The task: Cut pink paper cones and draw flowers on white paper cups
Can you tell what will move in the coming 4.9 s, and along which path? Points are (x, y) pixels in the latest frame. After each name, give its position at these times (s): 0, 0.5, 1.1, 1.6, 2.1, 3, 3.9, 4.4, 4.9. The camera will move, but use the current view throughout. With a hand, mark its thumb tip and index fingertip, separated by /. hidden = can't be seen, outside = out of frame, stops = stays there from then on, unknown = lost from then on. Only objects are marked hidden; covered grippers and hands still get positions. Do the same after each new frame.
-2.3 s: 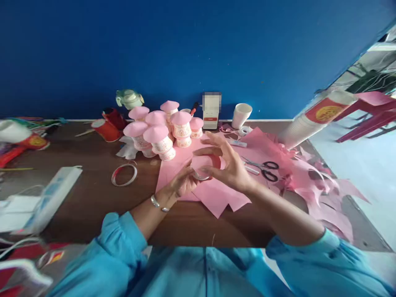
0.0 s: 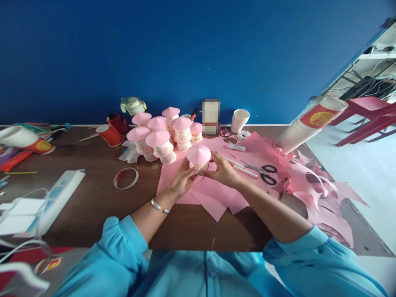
paper cup house with pink cone roof: (199, 158) (216, 141) (205, 123) (196, 121) (196, 121) (196, 122) (194, 122) stops
left hand: (200, 167)/(200, 153) (202, 167)/(202, 161) (211, 173)/(207, 172) stops
right hand: (198, 172)/(201, 158) (209, 151)/(216, 141) (200, 134)/(207, 126) (194, 132)/(199, 123) (190, 130)/(197, 123) (187, 128)/(196, 121) (190, 135)/(195, 125) (191, 138)/(194, 129) (193, 139)/(195, 124)

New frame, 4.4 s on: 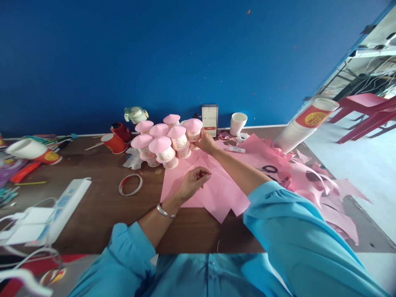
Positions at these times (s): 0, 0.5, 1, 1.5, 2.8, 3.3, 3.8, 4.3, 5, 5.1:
paper cup house with pink cone roof: (194, 129) (192, 129) (192, 128) (202, 121) (152, 173) (149, 170) (149, 169) (151, 169) (148, 170) (150, 173)
left hand: (212, 176)/(209, 176) (212, 176)/(209, 176) (212, 176)/(209, 176) (211, 175)/(209, 174) (159, 185)/(148, 182) (156, 180)/(147, 174) (156, 177)/(149, 169) (158, 177)/(150, 168) (156, 179)/(145, 172) (158, 182)/(148, 173)
right hand: (192, 142)/(194, 133) (194, 143)/(195, 129) (193, 136)/(194, 123) (197, 129)/(200, 121) (198, 194)/(192, 185) (198, 195)/(192, 187) stops

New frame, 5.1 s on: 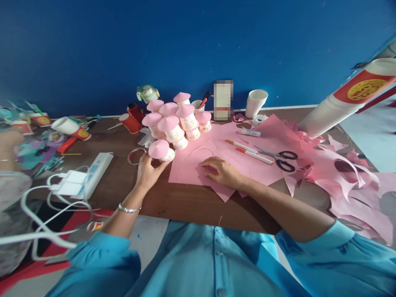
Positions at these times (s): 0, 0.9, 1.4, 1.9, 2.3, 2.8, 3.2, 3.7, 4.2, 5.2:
left hand: (168, 160)/(159, 152) (168, 156)/(161, 148) (167, 165)/(163, 163) (214, 160)/(217, 155) (214, 166)/(218, 167) (214, 165)/(217, 166) (216, 163)/(212, 170) (213, 162)/(217, 151) (182, 137)/(211, 138) (150, 166)/(145, 155)
right hand: (205, 174)/(199, 168) (206, 174)/(199, 168) (205, 174)/(199, 169) (218, 166)/(212, 161) (263, 127)/(258, 125) (257, 116)/(255, 109) (260, 103)/(256, 98) (254, 106)/(249, 104) (224, 157)/(221, 153) unknown

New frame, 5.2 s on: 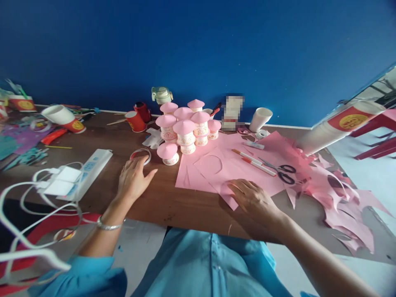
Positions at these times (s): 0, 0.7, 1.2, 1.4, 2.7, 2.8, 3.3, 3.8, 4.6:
left hand: (154, 168)/(149, 156) (173, 159)/(164, 143) (172, 160)/(162, 145) (172, 160)/(162, 145) (172, 149)/(169, 142) (172, 149)/(169, 143) (170, 146)/(170, 144) (171, 147)/(171, 143) (170, 159)/(161, 145)

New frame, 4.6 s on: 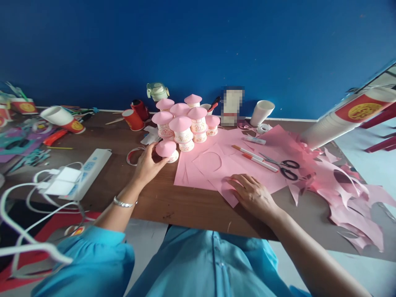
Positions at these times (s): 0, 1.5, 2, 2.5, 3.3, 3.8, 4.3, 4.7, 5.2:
thin tape roll: (136, 157) (226, 180) (225, 186) stops
pink paper sheet: (231, 170) (231, 170) (231, 170) (231, 170) (226, 180) (227, 180) (223, 179) (221, 178) (221, 175)
white marker with orange cap: (247, 153) (247, 153) (247, 153) (247, 153) (238, 159) (232, 155) (245, 166) (243, 157) (248, 161)
left hand: (169, 157)/(159, 144) (216, 188)/(220, 190) (226, 199)/(225, 195) (216, 196)/(216, 200) (200, 179)/(202, 171) (201, 177)/(201, 174) unknown
right hand: (233, 187)/(227, 181) (248, 186)/(240, 179) (248, 194)/(243, 192) (251, 194)/(249, 192) (252, 167)/(245, 163) (241, 158)/(234, 154) (252, 170)/(248, 167) (249, 162)/(246, 160) (226, 180)/(223, 172)

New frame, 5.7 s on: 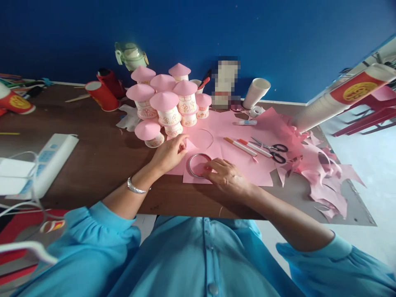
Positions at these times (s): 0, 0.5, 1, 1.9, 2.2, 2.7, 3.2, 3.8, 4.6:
white marker with red trim: (255, 148) (255, 148) (255, 148) (255, 148) (255, 148) (259, 143) (210, 155) (253, 122) (259, 128)
red marker cap: (243, 142) (243, 142) (243, 142) (243, 142) (243, 142) (249, 139) (194, 152) (193, 141) (223, 137)
left hand: (183, 149)/(188, 138) (184, 149)/(189, 139) (188, 150)/(191, 140) (199, 174)/(204, 155) (203, 172)/(208, 155) (201, 166)/(206, 150) (198, 154)/(200, 145) (196, 143)/(192, 145) (210, 175)/(216, 162)
right hand: (209, 173)/(203, 175) (207, 173)/(199, 176) (213, 167)/(209, 164) (252, 133)/(248, 133) (252, 143)/(249, 143) (258, 144)/(254, 144) (209, 152)/(211, 151) (256, 121)/(247, 127) (246, 127)/(239, 129)

